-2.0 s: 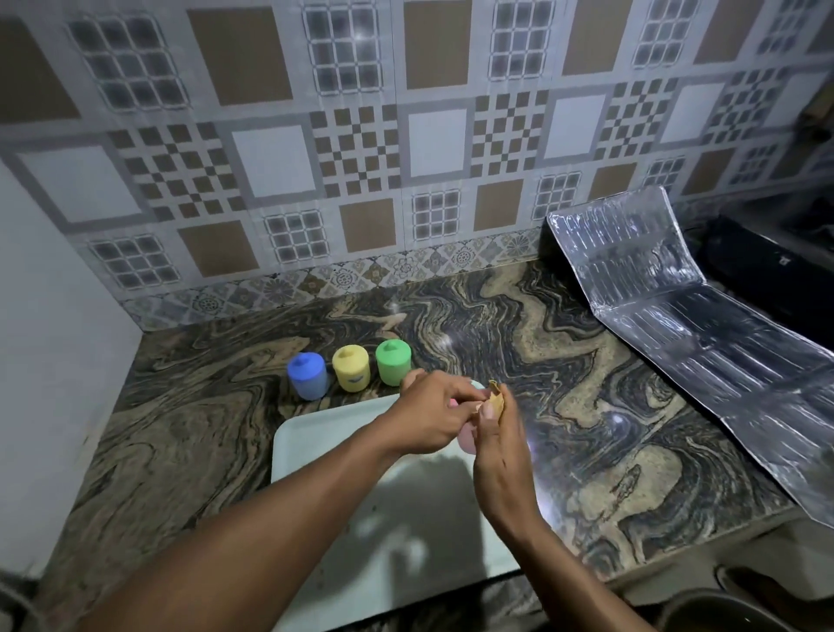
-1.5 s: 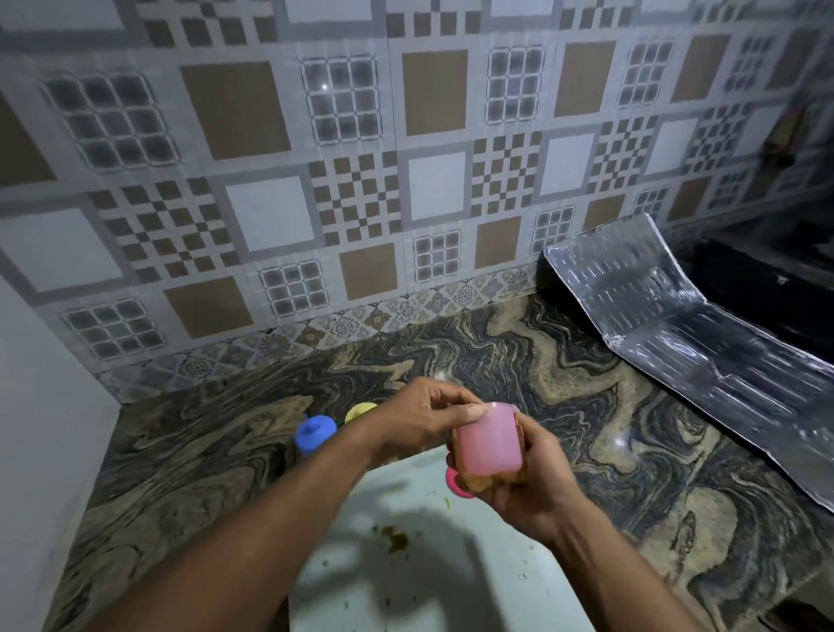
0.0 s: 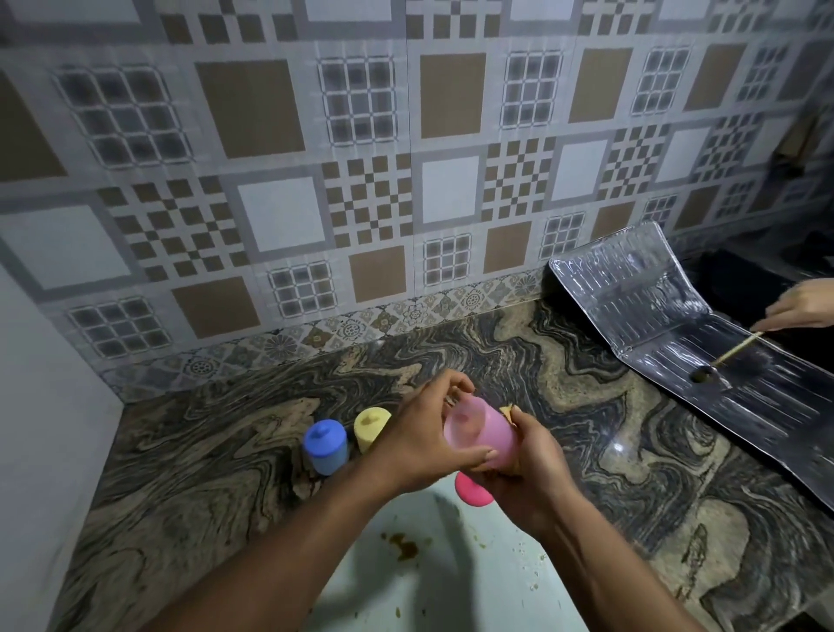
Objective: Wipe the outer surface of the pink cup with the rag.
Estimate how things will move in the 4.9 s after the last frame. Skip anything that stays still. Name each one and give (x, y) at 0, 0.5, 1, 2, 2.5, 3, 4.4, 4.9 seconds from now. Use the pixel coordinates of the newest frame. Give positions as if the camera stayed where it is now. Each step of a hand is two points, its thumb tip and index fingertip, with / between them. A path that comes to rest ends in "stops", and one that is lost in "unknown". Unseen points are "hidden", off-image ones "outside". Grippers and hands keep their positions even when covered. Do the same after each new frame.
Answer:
translucent pink cup: (480, 433) (484, 434) (482, 446) (485, 435) (475, 418) (475, 397) (468, 401) (468, 401)
bright pink cup lid: (474, 489) (474, 489) (474, 489) (474, 489) (474, 489) (474, 489) (474, 480) (464, 439)
yellow-orange rag: (509, 437) (506, 414) (496, 407) (503, 401) (512, 432) (532, 436) (496, 468) (514, 461)
left hand: (496, 452)/(478, 391) (505, 459)/(481, 394) (491, 472)/(487, 408) (491, 464)/(486, 401) (476, 448)/(478, 386) (474, 424)/(481, 391) (467, 464)/(474, 457) (462, 435)/(454, 433)
right hand: (503, 408)/(475, 417) (506, 407)/(483, 416) (503, 410)/(481, 418) (508, 397)/(482, 408) (518, 409)/(499, 413) (544, 412)/(528, 417) (501, 482)/(484, 457) (527, 447)/(506, 441)

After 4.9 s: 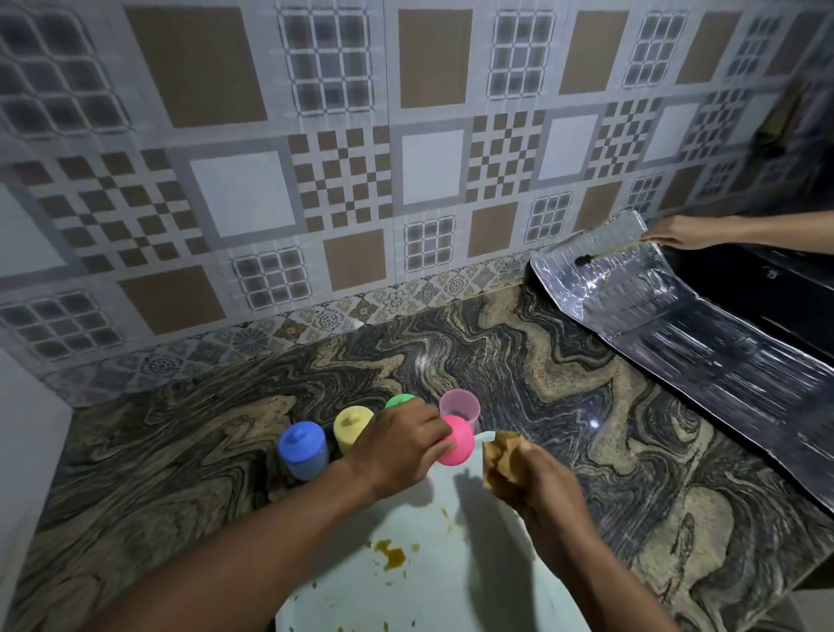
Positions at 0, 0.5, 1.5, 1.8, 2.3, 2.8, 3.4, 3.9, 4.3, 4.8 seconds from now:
bright pink cup lid: (452, 440) (460, 466) (469, 476) (466, 460) (464, 451) (453, 444) (447, 441) (443, 431) (441, 426) (439, 410)
yellow-orange rag: (504, 461) (478, 460) (497, 474) (494, 469) (489, 460) (469, 440) (468, 439) (463, 429) (465, 430) (456, 420)
left hand: (451, 437)/(442, 434) (455, 431)/(453, 438) (479, 434)/(478, 455) (470, 421)/(480, 444) (464, 403)/(477, 440) (427, 381)/(443, 419) (450, 368)/(469, 412) (442, 359)/(441, 408) (434, 359)/(440, 402) (416, 358)/(430, 389)
right hand: (518, 446)/(496, 440) (481, 436)/(467, 438) (473, 443)/(467, 444) (484, 441)/(471, 440) (485, 430)/(478, 433) (470, 420)/(468, 428) (461, 407)/(460, 417) (459, 401)/(454, 409) (460, 400)/(454, 409) (463, 394)/(457, 397)

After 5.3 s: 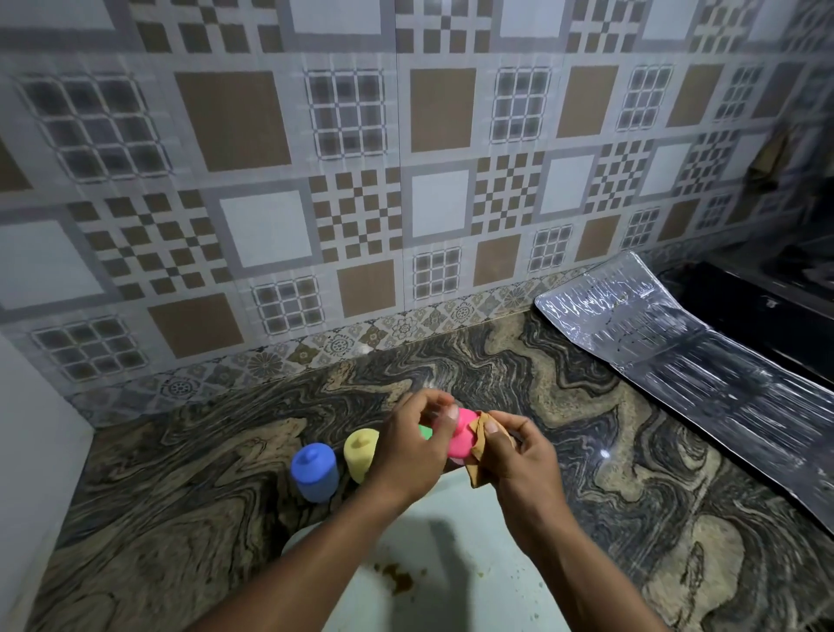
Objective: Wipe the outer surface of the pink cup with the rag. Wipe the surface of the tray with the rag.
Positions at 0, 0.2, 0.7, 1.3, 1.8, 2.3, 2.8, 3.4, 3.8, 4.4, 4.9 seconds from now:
bright pink cup lid: (460, 433) (460, 437) (448, 416) (471, 427) (473, 426) (473, 426) (473, 428) (471, 430) stops
yellow-orange rag: (480, 447) (483, 450) (527, 442) (503, 469) (501, 457) (499, 470) (504, 481) (520, 495) (504, 494) (482, 510) (431, 550)
left hand: (457, 405)/(455, 408) (465, 433)/(461, 421) (443, 412)/(446, 404) (470, 418)/(467, 410) (476, 428)/(470, 418) (477, 433)/(469, 419) (480, 434)/(470, 409) (477, 431)/(465, 411) (479, 431)/(467, 416) (427, 418)/(419, 424) (325, 510)/(293, 541)
right hand: (488, 423)/(486, 420) (491, 425)/(490, 423) (543, 434)/(530, 428) (520, 427)/(481, 447) (513, 479)/(484, 455) (508, 491)/(492, 457) (513, 492)/(501, 469) (515, 486)/(505, 468) (516, 501)/(501, 490) (473, 507)/(466, 492) (424, 546)/(411, 520)

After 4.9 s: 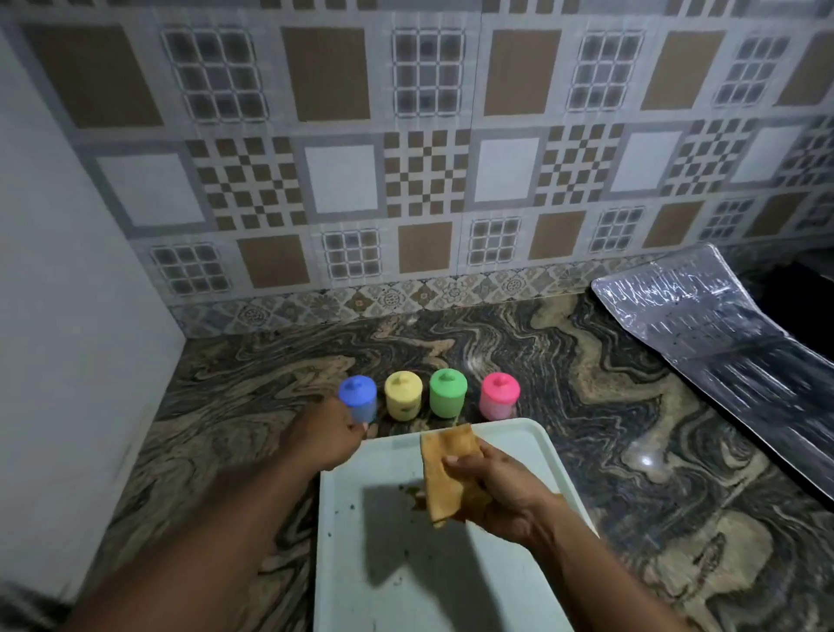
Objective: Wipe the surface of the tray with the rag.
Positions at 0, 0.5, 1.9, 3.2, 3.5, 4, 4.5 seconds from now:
yellow-orange rag: (451, 473) (417, 463) (350, 548) (400, 478) (426, 610) (446, 435) (467, 522)
left hand: (363, 427)/(335, 444) (330, 467)/(313, 490) (329, 457)/(315, 474) (324, 476)/(311, 505) stops
right hand: (445, 467)/(437, 446) (418, 449)/(419, 456) (350, 585)/(330, 559) (417, 502)/(391, 479) outside/(405, 617) (471, 446)/(442, 435) (485, 550)/(456, 522)

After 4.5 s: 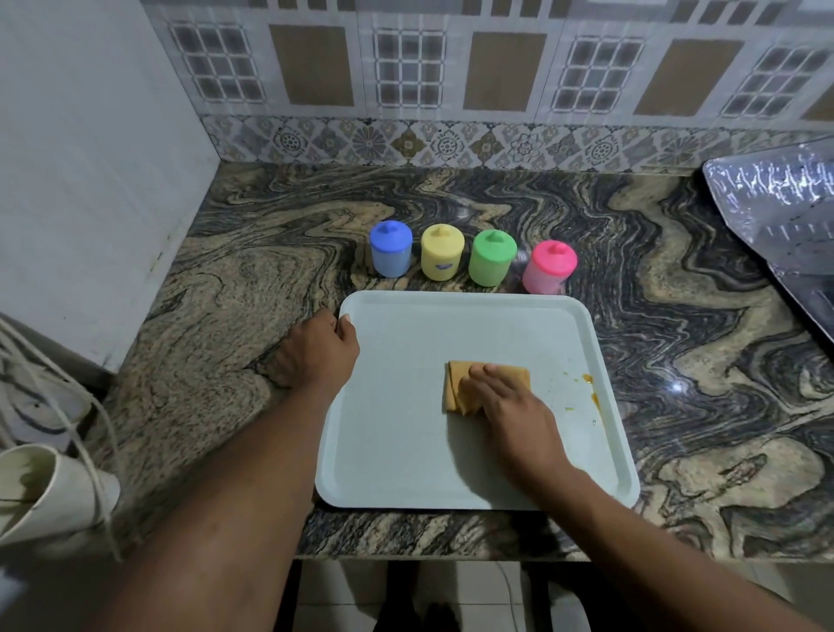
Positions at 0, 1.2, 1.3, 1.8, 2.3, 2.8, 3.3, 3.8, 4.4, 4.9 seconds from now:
yellow-orange rag: (483, 387) (532, 371) (534, 414) (580, 349) (594, 384) (597, 491) (544, 319) (578, 428) (563, 299) (571, 362)
left hand: (344, 315)/(333, 340) (460, 366)/(453, 333) (459, 363)/(453, 330) (461, 368)/(453, 333) stops
right hand: (496, 415)/(472, 385) (541, 389)/(519, 368) (546, 440)/(519, 416) (621, 370)/(582, 344) (593, 403)/(591, 378) (642, 542)/(623, 519) (555, 331)/(544, 323) (596, 464)/(592, 432) (600, 333)/(571, 305) (584, 375)/(572, 357)

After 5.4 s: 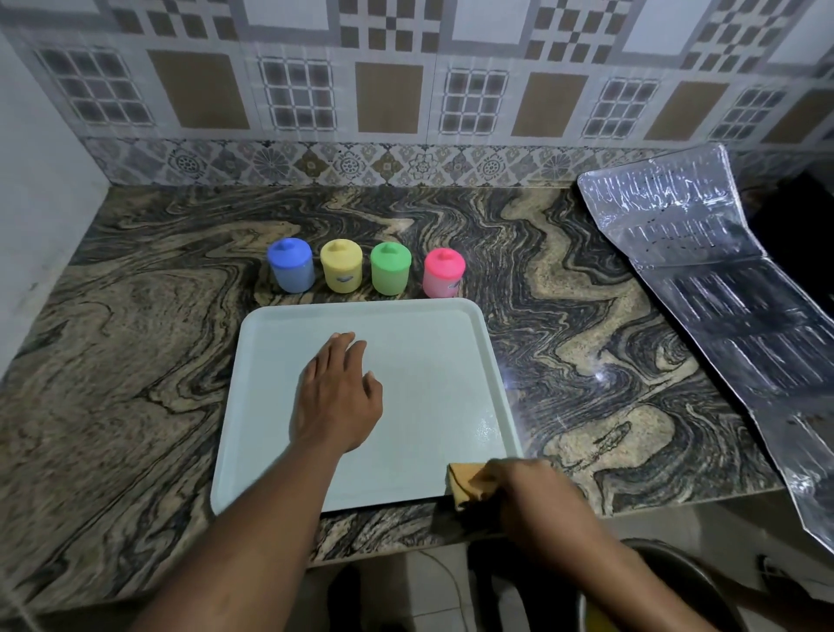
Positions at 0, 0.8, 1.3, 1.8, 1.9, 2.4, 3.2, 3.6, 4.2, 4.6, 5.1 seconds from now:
yellow-orange rag: (474, 483) (449, 304) (323, 310) (242, 422) (240, 471) (310, 328) (423, 304) (445, 463) (471, 345) (499, 480) (441, 393)
left hand: (367, 379)/(358, 347) (239, 328)/(241, 338) (245, 329)/(245, 336) (244, 328)/(243, 333) (246, 328)/(243, 333) (274, 353)/(285, 318) (364, 389)/(353, 347) stops
right hand: (510, 495)/(478, 475) (441, 328)/(446, 317) (325, 333)/(329, 327) (252, 440)/(235, 439) (244, 496)/(227, 490) (337, 343)/(315, 331) (443, 316)/(426, 305) (467, 505)/(427, 477) (475, 364)/(464, 353) (537, 525)/(487, 496) (442, 424)/(426, 408)

